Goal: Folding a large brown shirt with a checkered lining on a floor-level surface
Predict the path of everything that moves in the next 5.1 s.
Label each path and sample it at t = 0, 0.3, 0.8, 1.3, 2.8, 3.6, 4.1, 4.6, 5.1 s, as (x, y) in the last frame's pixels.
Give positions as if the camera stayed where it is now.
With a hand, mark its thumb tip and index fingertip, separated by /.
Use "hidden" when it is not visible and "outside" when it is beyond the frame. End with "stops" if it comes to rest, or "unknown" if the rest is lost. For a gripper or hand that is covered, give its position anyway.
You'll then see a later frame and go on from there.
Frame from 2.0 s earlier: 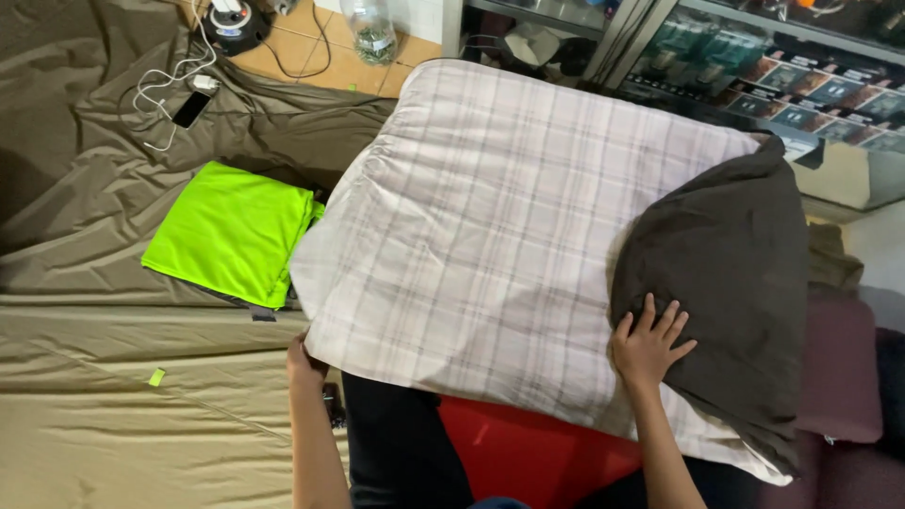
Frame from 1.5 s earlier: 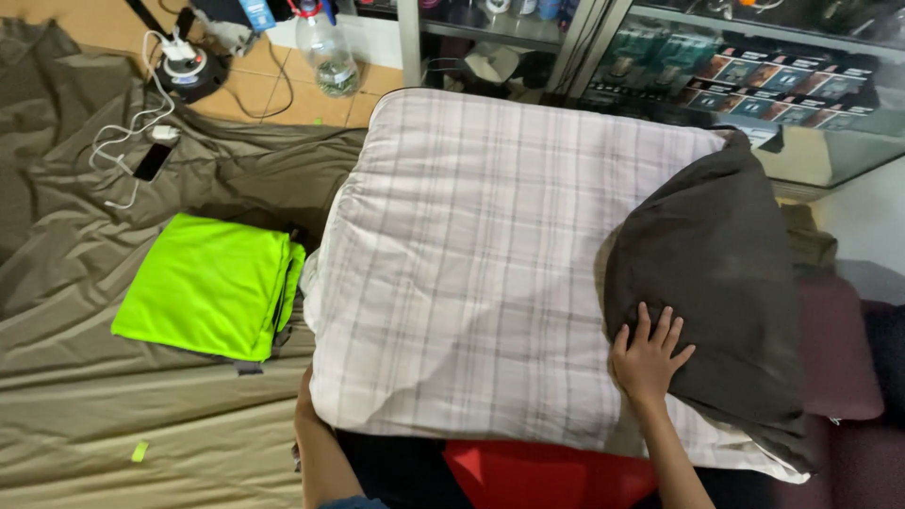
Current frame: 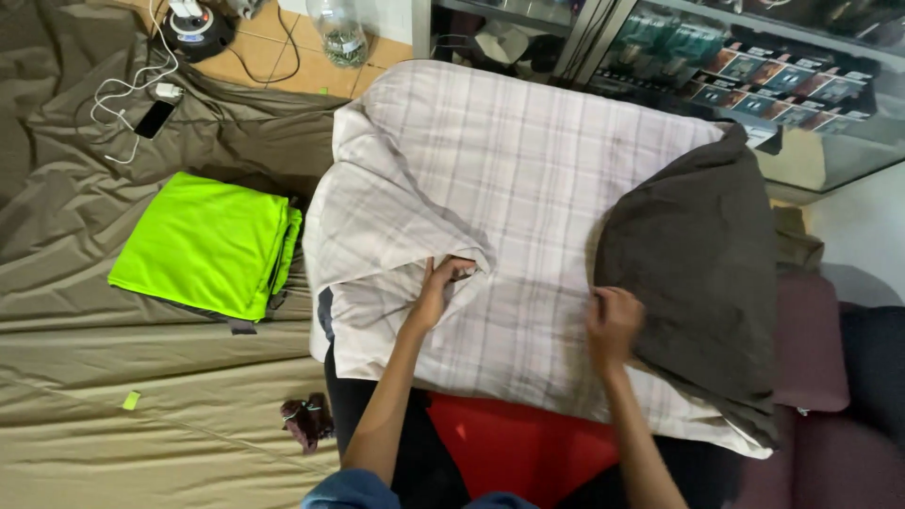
large brown shirt with checkered lining: (544, 252) (546, 258) (538, 255) (541, 253) (534, 268) (527, 257) (547, 258) (550, 269) (550, 273)
left hand: (453, 269)/(481, 264) (420, 263)/(440, 261) (307, 286)/(346, 316) (304, 274)/(315, 288) (383, 316)/(377, 296) (385, 314)/(375, 299) (388, 317)/(378, 305) (388, 323)/(379, 317) (387, 321)/(385, 303)
right hand: (594, 299)/(594, 292) (462, 275)/(469, 259) (462, 286)/(468, 290) (462, 290)/(468, 296) (422, 201)/(416, 189) (570, 271)/(572, 257) (621, 302)/(619, 292) (511, 267)/(516, 260) (760, 235)/(756, 216)

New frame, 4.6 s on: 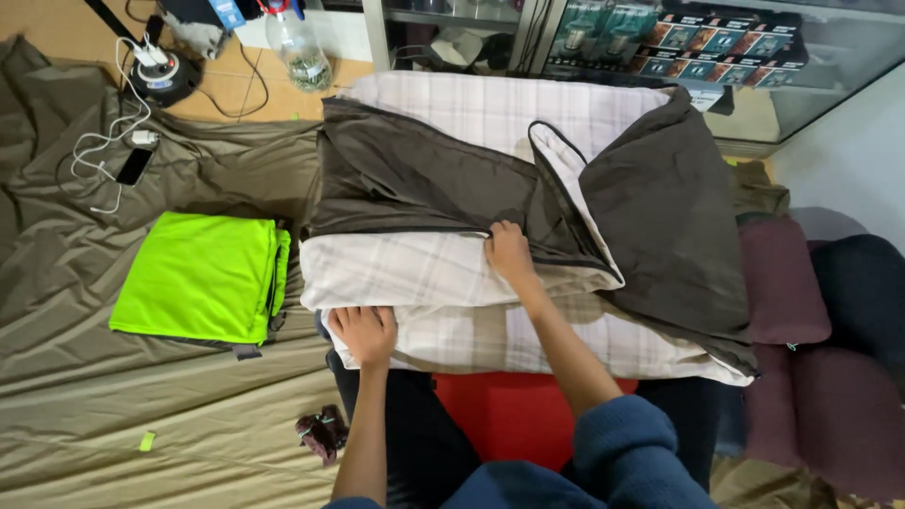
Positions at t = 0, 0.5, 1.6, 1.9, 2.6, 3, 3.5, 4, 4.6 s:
large brown shirt with checkered lining: (523, 233) (517, 228) (534, 234) (543, 230) (535, 233) (535, 225) (531, 226) (529, 217) (546, 210)
left hand: (380, 304)/(372, 299) (379, 300)/(375, 285) (346, 228)/(323, 222) (335, 141)/(327, 118) (404, 241)/(403, 229) (407, 241)/(406, 226) (439, 171)/(428, 156) (476, 130)/(467, 124) (575, 99)/(574, 45)
right hand: (489, 239)/(492, 233) (688, 160)/(684, 145) (664, 314)/(671, 315) (660, 313)/(667, 318) (658, 221)/(667, 210) (559, 186)/(560, 182) (641, 289)/(645, 281) (646, 285)/(650, 290) (654, 285)/(656, 292)

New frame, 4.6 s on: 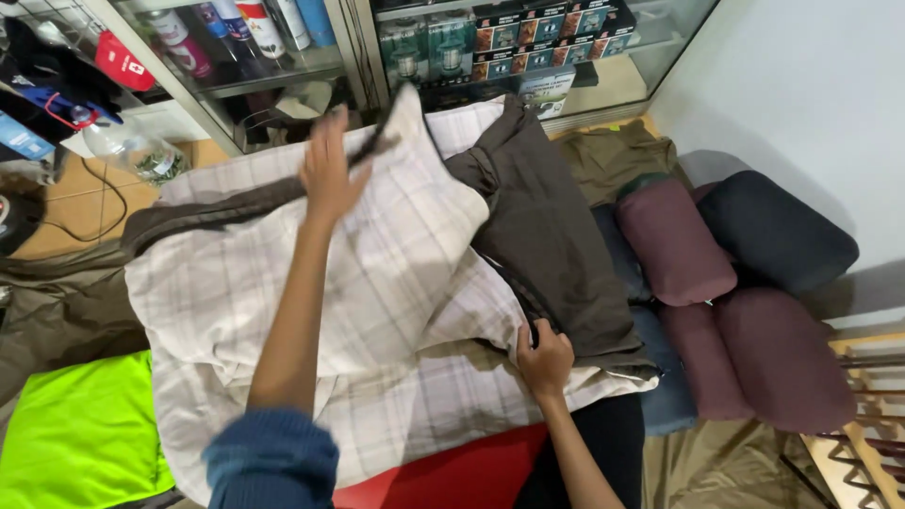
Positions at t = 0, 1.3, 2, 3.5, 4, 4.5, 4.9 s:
large brown shirt with checkered lining: (382, 290) (360, 341) (385, 294) (380, 335) (383, 323) (376, 324) (364, 351)
left hand: (370, 165)/(342, 115) outside outside outside outside outside outside
right hand: (527, 325)/(532, 331) (659, 320)/(658, 302) unknown

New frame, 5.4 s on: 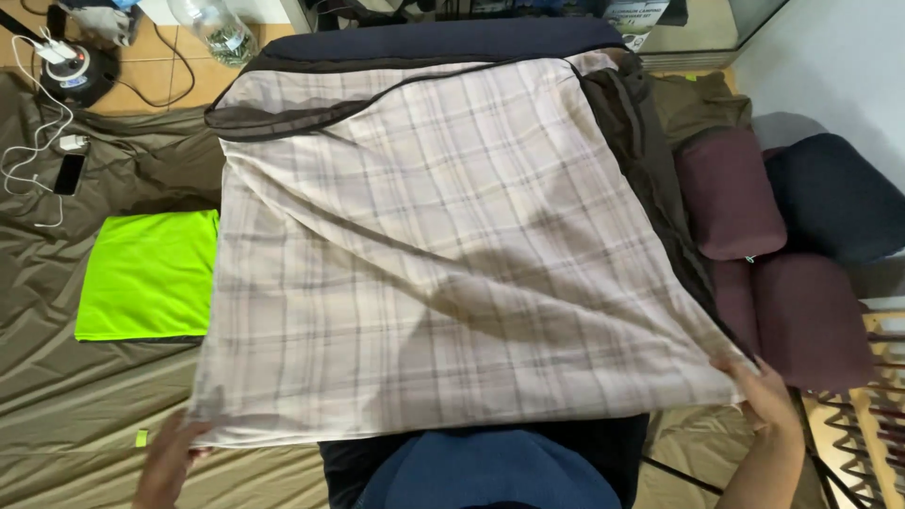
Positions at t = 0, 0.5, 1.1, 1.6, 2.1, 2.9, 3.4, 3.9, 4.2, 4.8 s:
large brown shirt with checkered lining: (452, 247) (452, 243) (464, 226) (469, 230) (470, 220) (470, 209) (466, 167) (452, 173) (443, 173) (445, 172)
left hand: (206, 423)/(201, 408) (334, 243)/(321, 232) (368, 244)/(360, 221) (379, 222)/(395, 189) (397, 172)/(406, 153) (264, 152)/(266, 123) (186, 85)/(186, 77) (221, 98)/(223, 97) (224, 91)/(221, 89) (230, 86)/(209, 66)
right hand: (718, 357)/(752, 354) (617, 161)/(624, 149) (500, 202)/(500, 202) (547, 185)/(547, 177) (582, 103)/(590, 99) (630, 172)/(636, 169) (759, 13)/(761, 24) (672, 44)/(678, 41) (649, 43)/(667, 39) (642, 66)/(663, 58)

